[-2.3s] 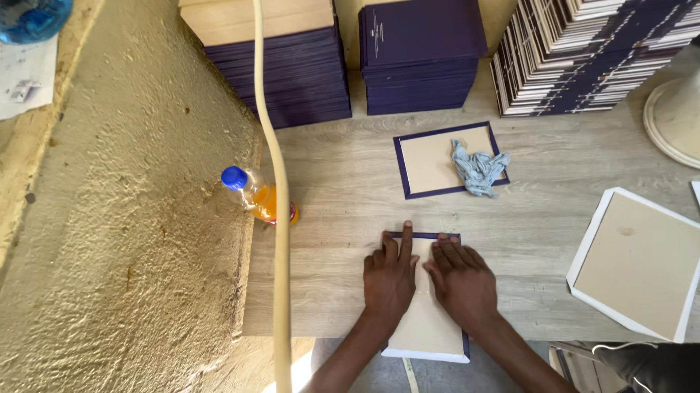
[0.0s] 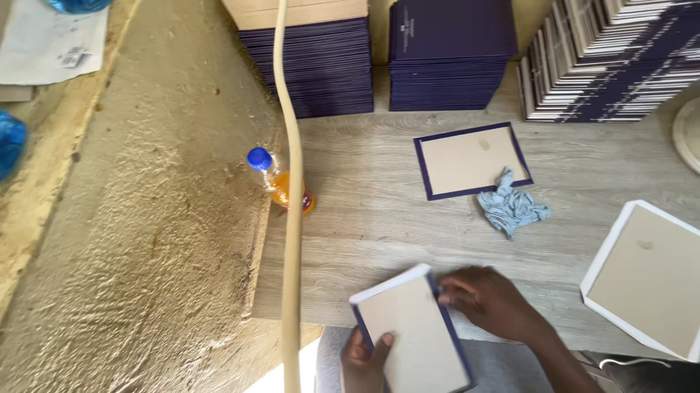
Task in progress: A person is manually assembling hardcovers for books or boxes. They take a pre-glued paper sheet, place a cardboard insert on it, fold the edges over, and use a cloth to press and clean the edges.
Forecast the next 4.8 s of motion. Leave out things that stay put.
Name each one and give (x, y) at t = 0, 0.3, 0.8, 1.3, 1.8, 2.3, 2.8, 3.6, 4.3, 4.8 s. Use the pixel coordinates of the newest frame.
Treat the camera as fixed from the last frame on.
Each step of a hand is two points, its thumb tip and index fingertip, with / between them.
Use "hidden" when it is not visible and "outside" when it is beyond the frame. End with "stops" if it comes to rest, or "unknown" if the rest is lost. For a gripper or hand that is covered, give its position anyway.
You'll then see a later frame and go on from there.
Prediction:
navy paper-wrapped cardboard cover: (411, 336) (429, 319) (422, 317) (441, 316) (447, 309) (447, 315) (436, 299) (425, 321) (429, 318) (431, 318)
crumpled light blue cloth: (511, 207) (511, 207) (511, 207) (511, 207) (511, 207) (511, 207) (511, 207) (505, 199) (412, 215) (510, 231)
left hand: (397, 342)/(386, 326) (386, 295)/(398, 295) (377, 276)/(384, 270) (397, 276)/(397, 271) (400, 277)/(402, 262) (407, 276)/(413, 270) (401, 247)/(405, 245) (411, 283)/(420, 260) (432, 293)/(437, 284) (413, 302)/(413, 304)
right hand: (442, 304)/(454, 310) (471, 278)/(463, 268) (463, 278)/(461, 271) (487, 274)/(481, 275) (501, 272)/(494, 271) (501, 284)/(488, 289) (464, 252)/(463, 247) (481, 247)/(476, 230) (418, 258)/(410, 261) (500, 315)/(502, 279)

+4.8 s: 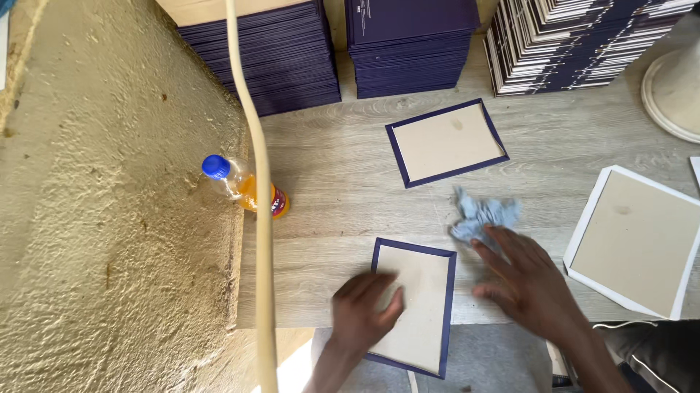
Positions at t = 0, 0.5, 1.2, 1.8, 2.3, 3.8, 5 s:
navy paper-wrapped cardboard cover: (411, 306) (413, 300) (598, 248) (449, 148) (439, 139) (438, 127) (437, 136)
navy paper-wrapped cardboard cover: (446, 142) (446, 142) (446, 142) (433, 109) (433, 103) hidden hidden
left hand: (393, 292)/(392, 295) (399, 361)/(388, 360) (425, 238)/(422, 219) (416, 195)/(409, 173) (415, 195)/(410, 172) (396, 161)/(388, 165) (381, 177)/(390, 170)
right hand: (480, 293)/(479, 257) (437, 352)/(438, 343) (607, 288)/(603, 273) (458, 189)/(431, 167) (445, 178)/(421, 157) (488, 146)/(493, 132) (492, 149)/(492, 143)

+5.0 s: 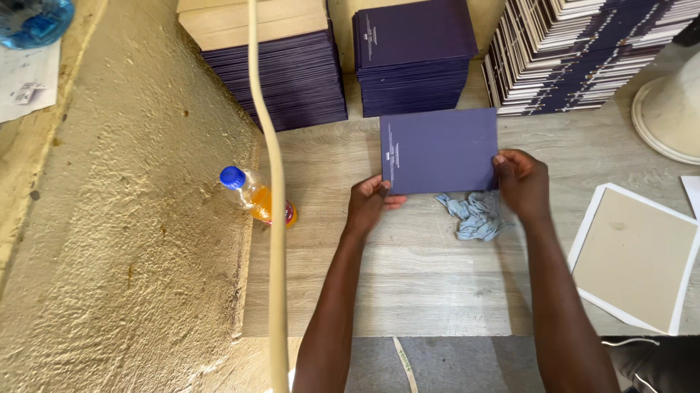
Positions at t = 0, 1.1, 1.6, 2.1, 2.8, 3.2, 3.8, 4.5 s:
navy paper-wrapped cardboard cover: (440, 152) (411, 32) stops
cardboard cover with white paper flaps: (633, 258) (633, 258) (627, 252) (652, 257) (405, 306) (419, 270) stops
left hand: (386, 190)/(395, 184) (389, 243)/(394, 238) (585, 334)/(588, 297) (597, 336)/(601, 303) (370, 289)/(360, 267) (389, 250)/(380, 233) (407, 260)/(410, 240) (408, 261)/(414, 236)
right hand: (492, 165)/(492, 159) (413, 126)/(416, 84) (659, 316)/(681, 317) (696, 322)/outside (449, 280)/(457, 279) (435, 252)/(451, 236) (413, 263)/(410, 254) (432, 255)/(437, 247)

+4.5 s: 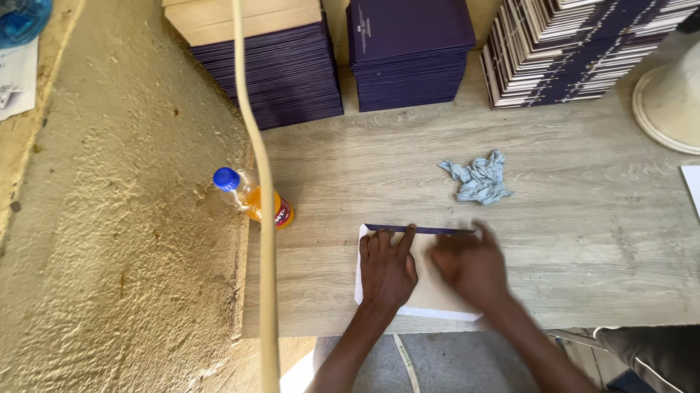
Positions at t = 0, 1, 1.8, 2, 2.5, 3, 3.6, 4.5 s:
cardboard cover with white paper flaps: (421, 272) (421, 270) (420, 273) (420, 273) (421, 273) (422, 276) (433, 293) (428, 269)
crumpled light blue cloth: (479, 179) (454, 220) (433, 217) (423, 217) (401, 216) (506, 210) (540, 167) (540, 167)
left hand: (409, 259)/(415, 234) (408, 253)/(411, 233) (408, 251)/(412, 233) (407, 253)/(410, 237) (408, 268)/(409, 252) (450, 345)/(430, 372) (385, 317)/(390, 314) (395, 248)/(401, 237)
right hand: (434, 252)/(438, 244) (463, 243)/(468, 245) (437, 242)/(438, 244) (430, 239)/(432, 241) (409, 240)/(414, 243) (513, 247)/(489, 236) (484, 274)/(460, 242) (411, 257)/(420, 236)

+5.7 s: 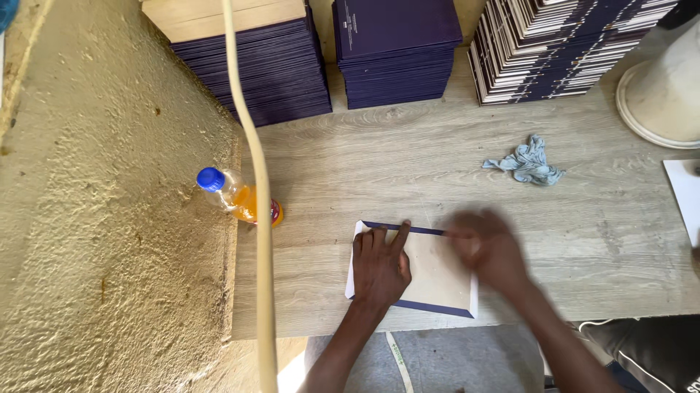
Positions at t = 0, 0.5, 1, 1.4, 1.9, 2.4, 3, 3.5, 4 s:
cardboard cover with white paper flaps: (415, 269) (413, 269) (414, 267) (414, 269) (417, 274) (409, 307) (421, 302) (415, 303) (427, 299)
crumpled light blue cloth: (528, 163) (405, 194) (461, 214) (422, 215) (377, 193) (441, 157) stops
left hand: (402, 254)/(408, 229) (403, 251)/(409, 230) (401, 251)/(407, 230) (402, 249)/(403, 236) (409, 271)/(410, 265) (408, 356)/(402, 333) (374, 274)/(382, 279) (368, 268)/(377, 270) (378, 272)/(379, 256)
right hand: (456, 240)/(466, 226) (419, 235)/(410, 221) (476, 241)/(476, 242) (436, 238)/(439, 241) (389, 216)/(390, 213) (443, 266)/(436, 259) (458, 260)/(461, 251) (464, 261)/(453, 254) (477, 256)/(473, 255)

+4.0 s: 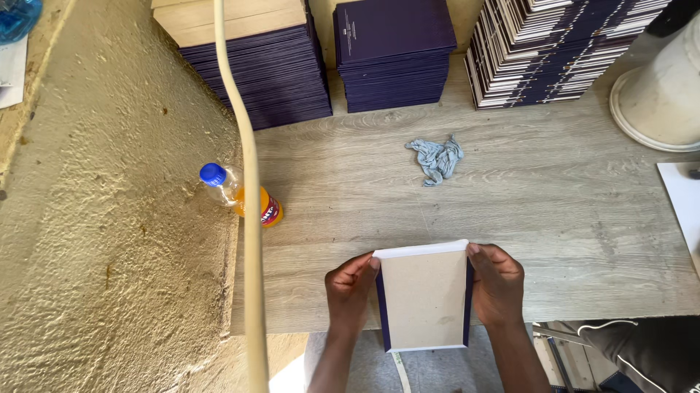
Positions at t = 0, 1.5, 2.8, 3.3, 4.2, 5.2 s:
cardboard cover with white paper flaps: (424, 297) (428, 297) (424, 305) (418, 272) (402, 299) (397, 298)
crumpled light blue cloth: (436, 159) (436, 159) (436, 159) (436, 159) (436, 158) (420, 224)
left hand: (376, 269)/(377, 255) (384, 264)/(382, 253) (380, 264)/(383, 267) (375, 224)/(382, 222) (398, 259)/(400, 237) (398, 258)/(394, 248)
right hand: (473, 255)/(469, 254) (484, 257)/(481, 257) (480, 267)/(478, 275) (435, 225)/(436, 216) (443, 191)/(439, 181) (430, 254)/(438, 257)

